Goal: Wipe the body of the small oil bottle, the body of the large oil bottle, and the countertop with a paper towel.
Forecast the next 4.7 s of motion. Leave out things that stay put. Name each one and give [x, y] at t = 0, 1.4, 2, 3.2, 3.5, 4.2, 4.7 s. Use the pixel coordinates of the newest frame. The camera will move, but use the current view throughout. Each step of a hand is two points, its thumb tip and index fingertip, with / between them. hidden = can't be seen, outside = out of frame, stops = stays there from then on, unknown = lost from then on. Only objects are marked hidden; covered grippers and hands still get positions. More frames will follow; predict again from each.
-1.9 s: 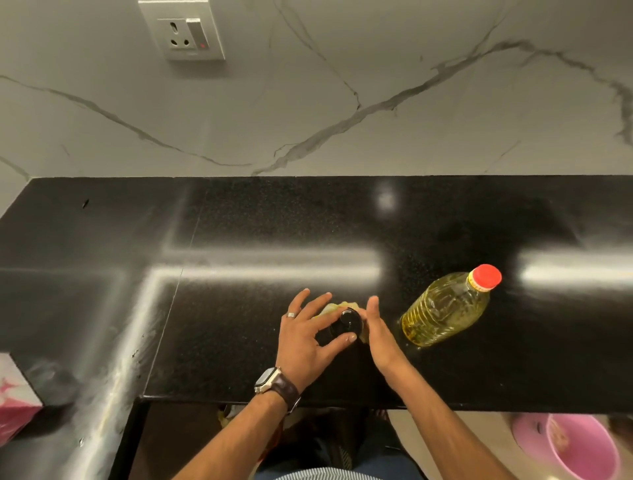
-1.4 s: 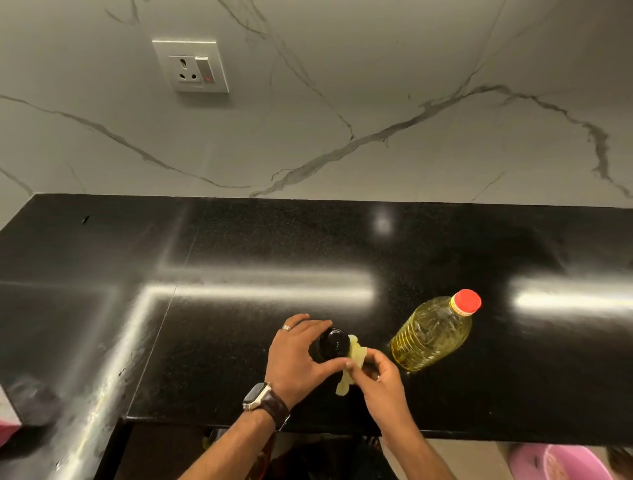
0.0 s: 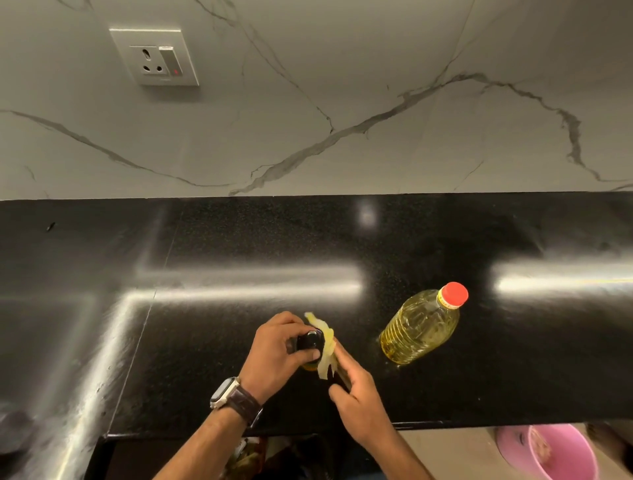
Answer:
yellowish paper towel: [325, 343] [316, 328] [306, 329] [296, 342] [299, 331] [294, 343] [339, 353]
left hand: [317, 352]/[319, 332] [315, 351]/[316, 333] [316, 350]/[314, 333] [315, 351]/[301, 299] [314, 351]/[301, 302] [315, 351]/[308, 332] [313, 351]/[311, 329]
right hand: [328, 384]/[322, 333] [325, 331]/[304, 327] [322, 323]/[293, 327] [312, 294]/[284, 349] [329, 311]/[297, 325] [331, 323]/[298, 336] [343, 352]/[335, 342]

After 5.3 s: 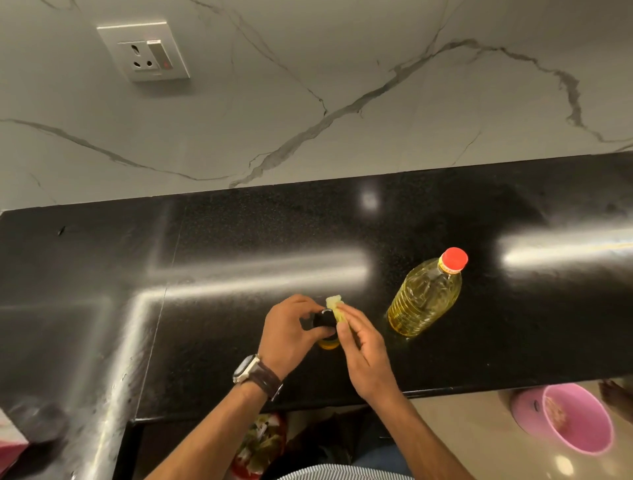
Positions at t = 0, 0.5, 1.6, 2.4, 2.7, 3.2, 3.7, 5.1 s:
yellowish paper towel: [335, 308] [314, 311] [335, 341] [309, 317] [314, 312] [327, 344] [375, 374] [439, 256]
left hand: [333, 330]/[329, 312] [330, 330]/[311, 295] [329, 330]/[324, 309] [328, 326]/[321, 309] [328, 327]/[322, 308] [328, 329]/[320, 307] [329, 331]/[321, 302] [465, 293]/[445, 267]
right hand: [340, 321]/[335, 304] [329, 268]/[306, 319] [371, 305]/[326, 321] [328, 273]/[304, 319] [342, 295]/[313, 311] [337, 330]/[324, 332] [377, 376]/[379, 375] [447, 246]/[440, 242]

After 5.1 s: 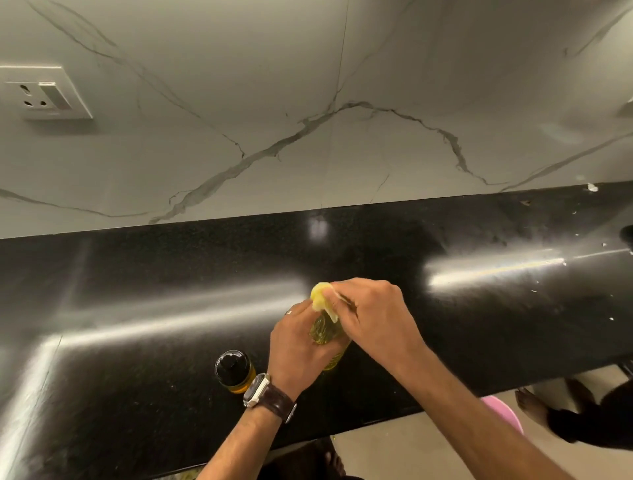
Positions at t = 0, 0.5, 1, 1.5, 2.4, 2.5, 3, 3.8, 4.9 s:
yellowish paper towel: [323, 299] [326, 305] [331, 306] [346, 296] [345, 335] [342, 356] [342, 325] [341, 352] [339, 339]
left hand: [351, 331]/[337, 306] [347, 326]/[334, 297] [347, 327]/[333, 294] [350, 330]/[333, 289] [343, 319]/[338, 295] [344, 317]/[343, 297] [342, 319]/[336, 298] [339, 323]/[330, 291] [336, 320]/[326, 297]
right hand: [328, 289]/[327, 285] [335, 320]/[333, 294] [339, 321]/[342, 297] [350, 319]/[345, 302] [348, 343]/[344, 328] [343, 358]/[340, 344] [346, 338]/[341, 326] [345, 351]/[347, 337] [343, 342]/[340, 332]

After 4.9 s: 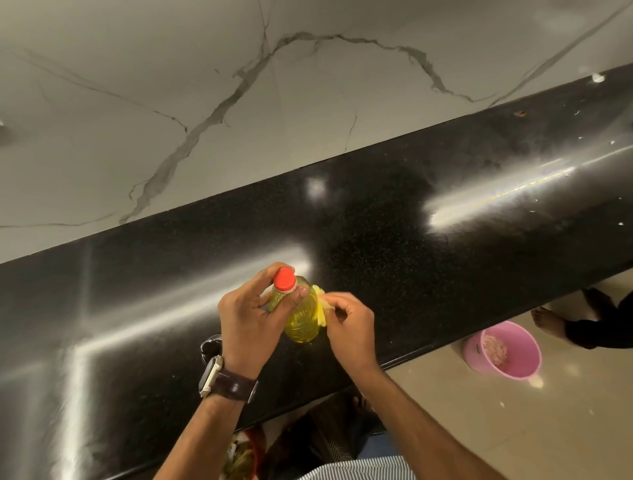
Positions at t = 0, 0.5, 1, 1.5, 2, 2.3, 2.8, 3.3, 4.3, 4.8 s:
yellowish paper towel: [319, 305] [308, 279] [324, 315] [323, 290] [322, 295] [312, 281] [320, 295] [324, 299] [322, 284] [318, 269]
left hand: [300, 290]/[287, 268] [300, 291]/[284, 267] [300, 290]/[298, 266] [306, 305]/[308, 268] [305, 307]/[292, 276] [303, 307]/[291, 275] [304, 307]/[290, 275] [305, 307]/[292, 275] [311, 289]/[304, 266] [310, 290]/[302, 262]
right hand: [324, 306]/[320, 298] [315, 288]/[308, 278] [326, 310]/[321, 303] [324, 295]/[324, 276] [325, 299]/[323, 284] [325, 290]/[315, 282] [326, 297]/[319, 290] [328, 300]/[320, 291] [330, 290]/[321, 277] [326, 273]/[310, 269]

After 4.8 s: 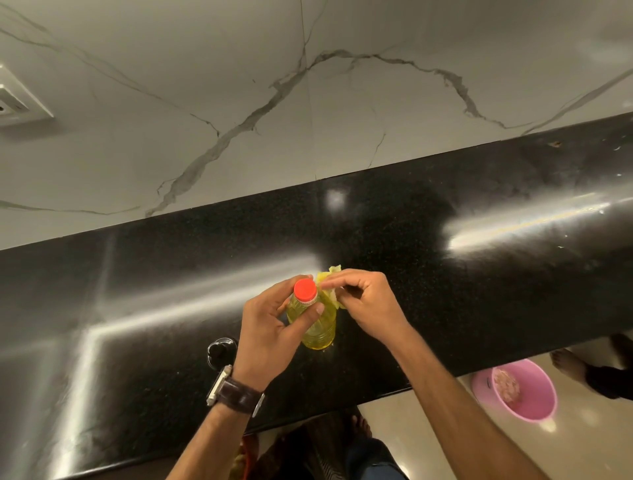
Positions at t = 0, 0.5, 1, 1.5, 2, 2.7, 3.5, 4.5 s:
large oil bottle with red cap: [313, 315] [312, 315] [314, 315] [316, 318] [315, 250] [310, 235] stops
yellowish paper towel: [331, 284] [339, 304] [331, 297] [350, 345] [373, 345] [407, 319] [306, 335] [290, 340]
left hand: [322, 306]/[317, 277] [322, 307]/[319, 279] [324, 306]/[316, 281] [340, 334]/[315, 287] [340, 254]/[303, 222] [334, 268]/[275, 242] [331, 422]/[300, 366] [326, 424]/[294, 363]
right hand: [339, 289]/[323, 283] [340, 303]/[339, 297] [328, 299]/[328, 298] [364, 364]/[356, 354] [389, 356]/[386, 348] [407, 322]/[410, 322] [315, 366]/[307, 331] [309, 372]/[293, 339]

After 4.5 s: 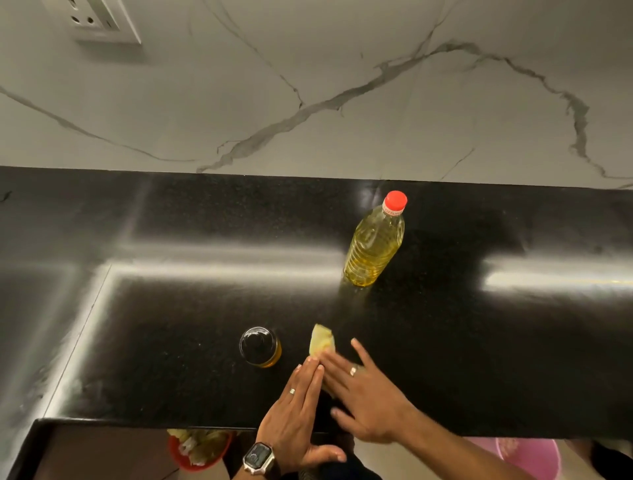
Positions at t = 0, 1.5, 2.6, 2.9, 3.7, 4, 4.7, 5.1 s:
large oil bottle with red cap: [375, 242] [375, 242] [375, 242] [375, 242] [396, 318] [386, 328] [391, 329] [391, 329]
yellowish paper towel: [321, 345] [385, 331] [342, 361] [445, 371] [445, 367] [446, 368] [434, 393] [433, 393]
left hand: [346, 449]/[319, 370] [349, 453]/[322, 371] [350, 431]/[325, 362] [395, 307]/[342, 263] [418, 349]/[383, 297] [408, 358]/[369, 305] [283, 398]/[245, 368] [276, 366]/[249, 331]
right hand: [335, 385]/[325, 345] [375, 381]/[379, 336] [357, 424]/[348, 375] [414, 409]/[441, 376] [411, 403]/[439, 372] [416, 401]/[440, 378] [432, 449]/[432, 416] [431, 423]/[418, 386]

